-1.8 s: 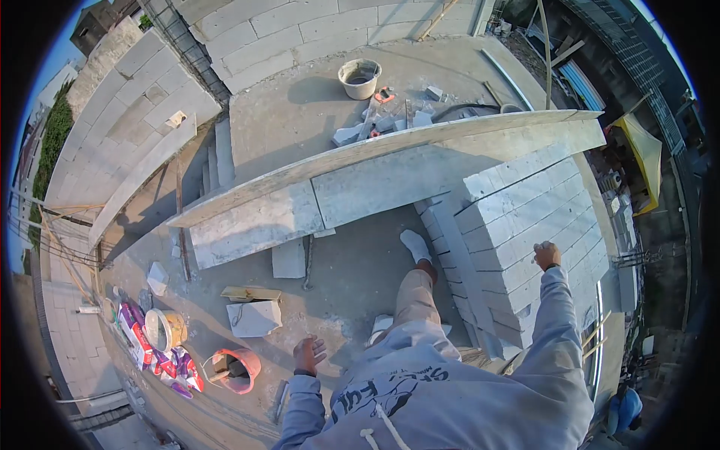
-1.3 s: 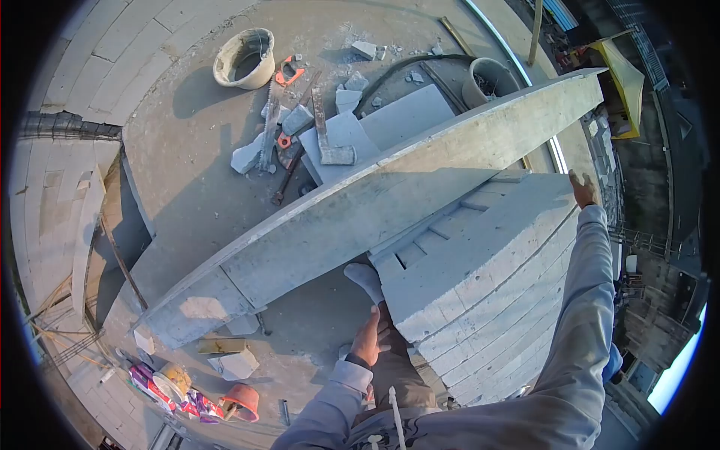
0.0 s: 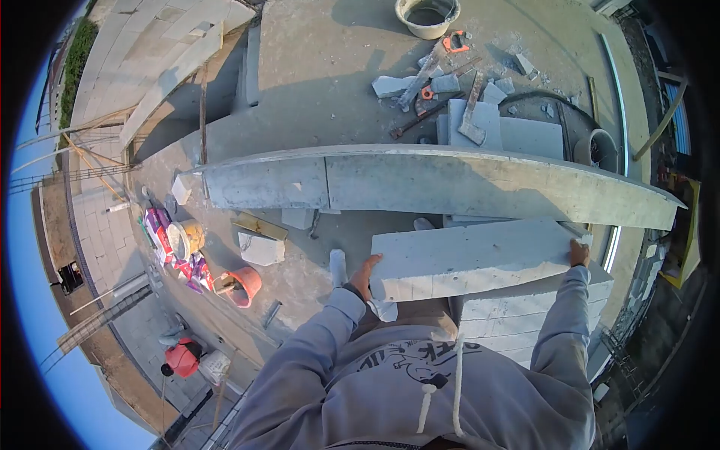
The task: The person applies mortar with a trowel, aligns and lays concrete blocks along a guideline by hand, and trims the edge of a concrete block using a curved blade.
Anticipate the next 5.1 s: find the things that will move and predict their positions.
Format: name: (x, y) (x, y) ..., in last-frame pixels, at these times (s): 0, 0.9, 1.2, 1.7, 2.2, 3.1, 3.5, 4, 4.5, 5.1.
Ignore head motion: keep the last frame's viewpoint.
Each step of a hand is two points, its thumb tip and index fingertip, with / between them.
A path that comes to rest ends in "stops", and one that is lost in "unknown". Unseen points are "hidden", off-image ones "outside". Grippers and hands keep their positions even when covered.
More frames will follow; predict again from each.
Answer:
light grey concrete block: (472, 260) (242, 310) (220, 325) (206, 332) (191, 334) (191, 356) (203, 393) (220, 402) (240, 414) (264, 435)
left hand: (378, 257)/(387, 259) (208, 371)/(217, 367) (194, 383)/(202, 379) (185, 375)/(193, 373) (172, 367)/(180, 366) (188, 392)/(194, 392) (197, 417)/(203, 418) (218, 425)/(221, 423) (242, 434)/(244, 432) outside
right hand: (572, 238)/(581, 245) (266, 212)/(276, 209) (218, 237)/(229, 232) (196, 261)/(203, 252) (177, 287)/(186, 286) (166, 324)/(169, 320) (185, 368)/(187, 362) (209, 390)/(208, 384) (232, 409)/(229, 404) (258, 428)/(255, 423)

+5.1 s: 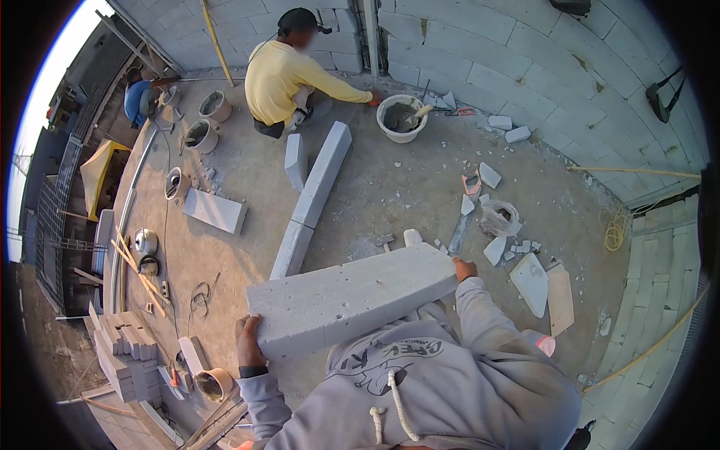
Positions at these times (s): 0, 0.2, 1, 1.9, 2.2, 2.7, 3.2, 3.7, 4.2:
light grey concrete block: (354, 298) (377, 262) (387, 122) (376, 99) stops
left hand: (256, 318)/(256, 317) (275, 293)/(278, 295) (321, 162)/(330, 167) (345, 132)/(351, 135) (350, 130)/(355, 133) stops
right hand: (453, 258)/(464, 265) (460, 218)/(470, 223) (440, 79)/(445, 80) (395, 58)/(400, 58) (394, 59)/(398, 59) (393, 56)/(395, 52) (395, 56)/(399, 52) stops

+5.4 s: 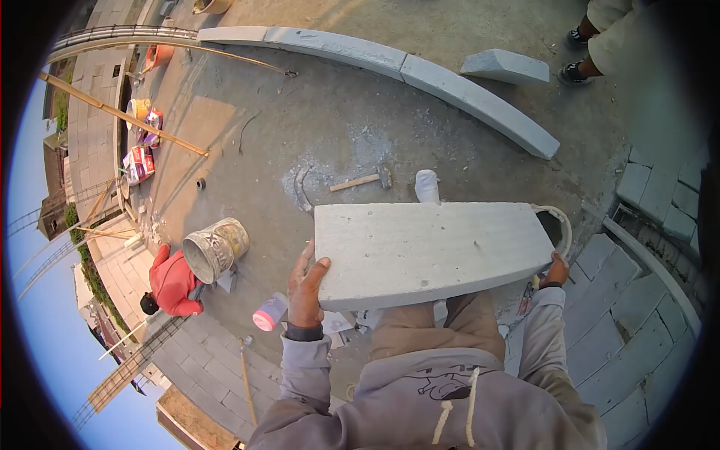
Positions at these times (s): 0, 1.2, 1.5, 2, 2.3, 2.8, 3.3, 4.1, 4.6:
light grey concrete block: (433, 253) (236, 140) (247, 153) (242, 141) (223, 130) (221, 171) stops
curved sickle blade: (300, 189) (283, 181) (303, 193) (293, 181) (262, 176) (124, 165) (100, 185) (102, 174) (104, 167)
left hand: (326, 262)/(320, 242) (192, 143)/(195, 130) (184, 157)/(185, 144) (186, 140)/(185, 127) (199, 143)/(193, 123) (219, 196)/(210, 160) (234, 175)/(209, 154) stops
right hand: (555, 251)/(553, 250) (314, 210)/(319, 205) (315, 220)/(315, 217) (313, 215)/(315, 209) (311, 226)/(320, 216) (267, 224)/(264, 195) (225, 192)/(232, 182) (209, 181)/(215, 176) (216, 174)/(225, 175)

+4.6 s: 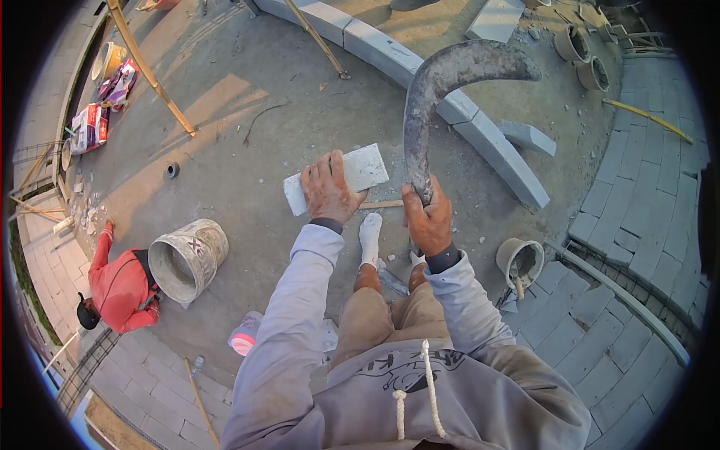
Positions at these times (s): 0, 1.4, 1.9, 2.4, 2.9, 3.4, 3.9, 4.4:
curved sickle blade: (417, 118) (378, 125) (381, 118) (403, 115) (383, 118) (371, 129) (374, 121) (376, 125)
right hand: (401, 194)/(407, 197) (392, 196)/(399, 195) (395, 196)/(401, 194) (397, 195)/(401, 192) (392, 196)/(397, 187) (385, 197)/(390, 189) stops

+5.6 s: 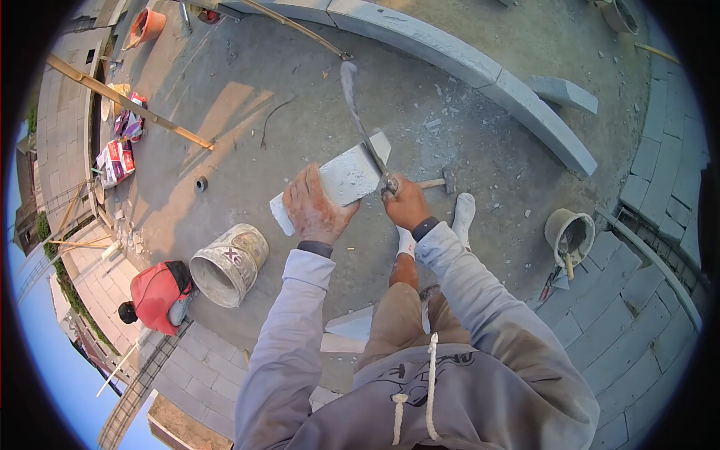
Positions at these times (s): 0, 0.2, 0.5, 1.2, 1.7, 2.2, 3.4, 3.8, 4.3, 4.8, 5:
curved sickle blade: (360, 124) (361, 113) (373, 121) (357, 125) (359, 127) (364, 119) (361, 111) (361, 114) (377, 109) (363, 121) (364, 106)
right hand: (386, 191)/(390, 183) (390, 187)/(394, 178) (393, 186)/(395, 179) (386, 188)/(389, 178) (386, 202)/(392, 194) (390, 198)/(393, 186) (392, 185)/(395, 176) (388, 185)/(391, 177) (387, 184)/(391, 175) (386, 183)/(389, 174) (389, 179)/(391, 168)

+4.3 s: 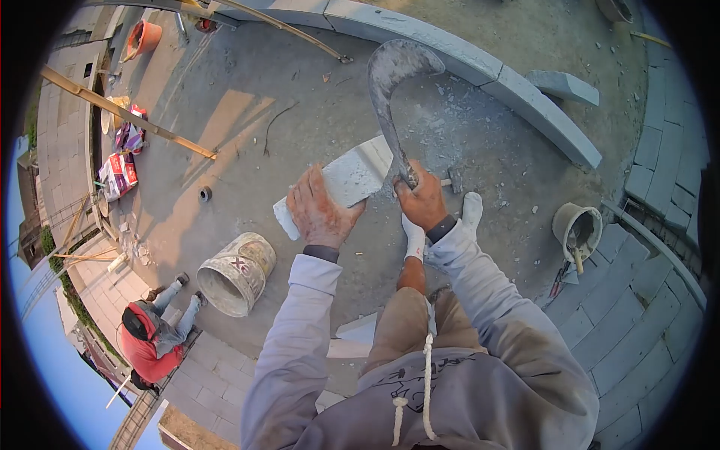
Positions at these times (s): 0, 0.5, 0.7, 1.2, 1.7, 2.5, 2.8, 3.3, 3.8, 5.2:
light grey concrete block: (336, 184) (339, 185) (339, 184) (339, 182) (344, 179) (343, 182) (347, 185) (348, 190) (356, 201) (368, 198)
curved sickle blade: (381, 110) (367, 123) (367, 107) (372, 121) (366, 121) (367, 118) (370, 131) (371, 129) (375, 131) (379, 121)

